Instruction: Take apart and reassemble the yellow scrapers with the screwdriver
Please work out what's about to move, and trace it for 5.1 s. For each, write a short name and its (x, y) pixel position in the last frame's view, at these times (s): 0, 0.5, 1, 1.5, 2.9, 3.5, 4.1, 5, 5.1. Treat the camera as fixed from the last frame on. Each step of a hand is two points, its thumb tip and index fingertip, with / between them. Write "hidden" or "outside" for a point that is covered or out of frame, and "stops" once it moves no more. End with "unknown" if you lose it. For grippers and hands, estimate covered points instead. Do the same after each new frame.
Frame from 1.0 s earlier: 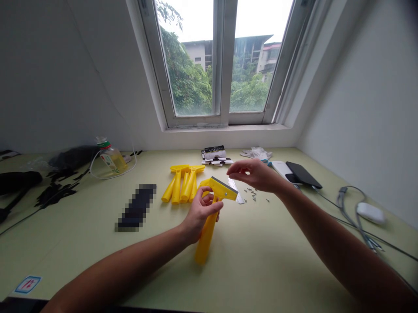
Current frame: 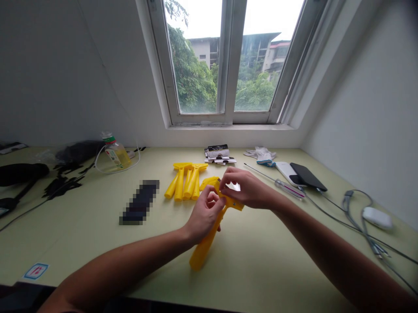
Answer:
yellow scraper with blade: (212, 226) (211, 226) (210, 220) (208, 218) (213, 211) (212, 216) (204, 207) stops
left hand: (227, 197)/(221, 196) (227, 196)/(222, 196) (222, 187)/(218, 193) (218, 185)/(216, 191) (226, 223)/(230, 224) (219, 219)/(224, 223) (223, 189)/(222, 186) (211, 179)/(215, 177) (210, 180)/(216, 177)
right hand: (223, 190)/(223, 191) (219, 194)/(216, 185) (244, 182)/(239, 181) (252, 189)/(250, 189) (239, 189)/(238, 182) (230, 217)/(230, 213) (242, 182)/(241, 181) (224, 183)/(224, 180) (223, 183)/(224, 180)

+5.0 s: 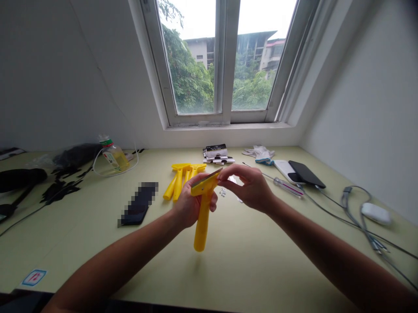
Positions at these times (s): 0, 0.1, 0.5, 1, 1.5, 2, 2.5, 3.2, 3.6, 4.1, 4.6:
yellow scraper with blade: (204, 209) (204, 209) (205, 214) (204, 210) (203, 210) (205, 216) (208, 225) stops
screwdriver with clear purple handle: (277, 182) (277, 182) (277, 182) (277, 182) (277, 182) hidden hidden (271, 164) (269, 155) (263, 159) (260, 161)
left hand: (208, 180)/(212, 178) (207, 181)/(213, 177) (215, 190)/(221, 185) (219, 190)/(219, 189) (219, 189)/(218, 192) (217, 188)/(219, 187) (219, 197)/(221, 196) (220, 197)/(219, 196) (220, 198)/(220, 198) stops
right hand: (220, 184)/(221, 181) (220, 183)/(221, 180) (224, 179)/(223, 178) (223, 177)/(223, 170) (220, 182)/(218, 171) (234, 177)/(229, 167) unknown

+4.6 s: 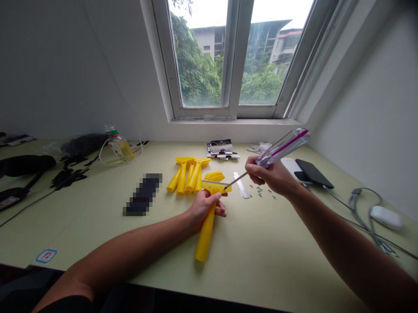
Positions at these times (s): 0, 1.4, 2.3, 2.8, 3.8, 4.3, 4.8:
screwdriver with clear purple handle: (269, 157) (262, 158) (268, 166) (268, 170) (263, 167) (261, 168) (264, 170)
right hand: (245, 166)/(254, 178) (256, 157)/(264, 127) (275, 158)/(272, 148) (281, 160)/(279, 151) (275, 165)/(268, 148) (276, 165)/(268, 147) (275, 164)/(271, 149)

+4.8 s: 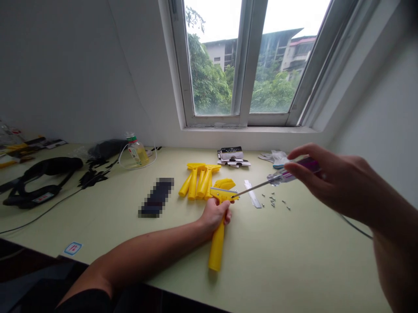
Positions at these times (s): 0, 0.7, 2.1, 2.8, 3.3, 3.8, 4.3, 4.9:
yellow scraper with blade: (219, 227) (219, 226) (221, 225) (221, 225) (224, 220) (223, 222) (223, 221) (203, 151)
screwdriver with clear purple handle: (278, 178) (276, 178) (284, 175) (336, 155) (301, 191) hidden hidden (303, 196)
left hand: (233, 200)/(232, 202) (232, 200)/(231, 201) (236, 202)/(235, 202) (233, 199)/(232, 201) (228, 199)/(232, 197) (230, 197)/(225, 201) (228, 201)/(225, 200) (205, 139)/(196, 138)
right hand: (289, 173)/(285, 158) (291, 177)/(281, 156) (293, 176)/(288, 162) (337, 156)/(350, 146) (309, 198)/(315, 199) (248, 159)/(250, 159) unknown

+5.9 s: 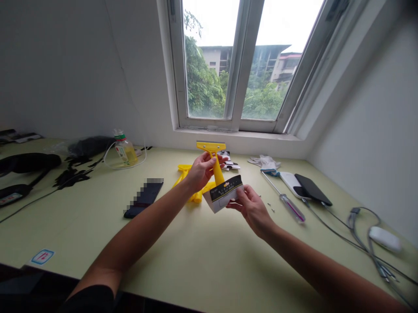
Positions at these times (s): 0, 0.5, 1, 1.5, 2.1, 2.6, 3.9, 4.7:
yellow scraper with blade: (216, 168) (219, 171) (221, 171) (229, 177) (255, 204) (227, 200) (190, 158) (193, 158)
black and white cardboard sleeve: (223, 194) (225, 200) (228, 201) (236, 188) (249, 178) (235, 172) (178, 157) (179, 157)
left hand: (218, 159)/(216, 154) (219, 160)/(215, 157) (222, 161)/(220, 159) (227, 168)/(231, 166) (235, 183)/(238, 167) (228, 166)/(227, 166) (179, 153)/(177, 154) (187, 165)/(185, 167)
right hand: (238, 187)/(236, 192) (236, 192)/(242, 195) (242, 186)/(244, 191) (242, 186)/(245, 182) (253, 175)/(261, 163) (243, 182)/(236, 180) (233, 205)/(228, 204) (252, 196)/(248, 195)

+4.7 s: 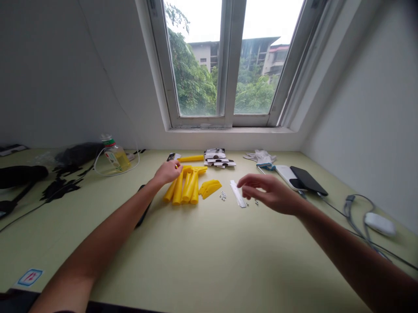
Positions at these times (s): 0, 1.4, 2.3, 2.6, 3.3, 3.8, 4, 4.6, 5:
yellow scraper handle without blade: (172, 186) (175, 185) (198, 219) (196, 222) (197, 225) (199, 225) (200, 226) (206, 221) (212, 234)
metal scraper blade: (238, 194) (238, 194) (238, 194) (238, 194) (235, 194) (235, 193) (236, 194) (242, 182) (227, 198)
left hand: (181, 166)/(179, 168) (183, 178)/(175, 182) (211, 210)/(210, 213) (212, 212)/(211, 215) (212, 214)/(209, 213) (213, 215)/(210, 213) (213, 216)/(210, 214) (214, 217)/(211, 212) (221, 236)/(222, 211)
right hand: (247, 194)/(243, 193) (274, 181)/(270, 179) (234, 194)/(242, 194) (236, 194)/(242, 196) (237, 196)/(238, 188) (237, 195)/(236, 188) (239, 194)/(239, 196) (241, 177)/(238, 174) (225, 189)/(218, 177)

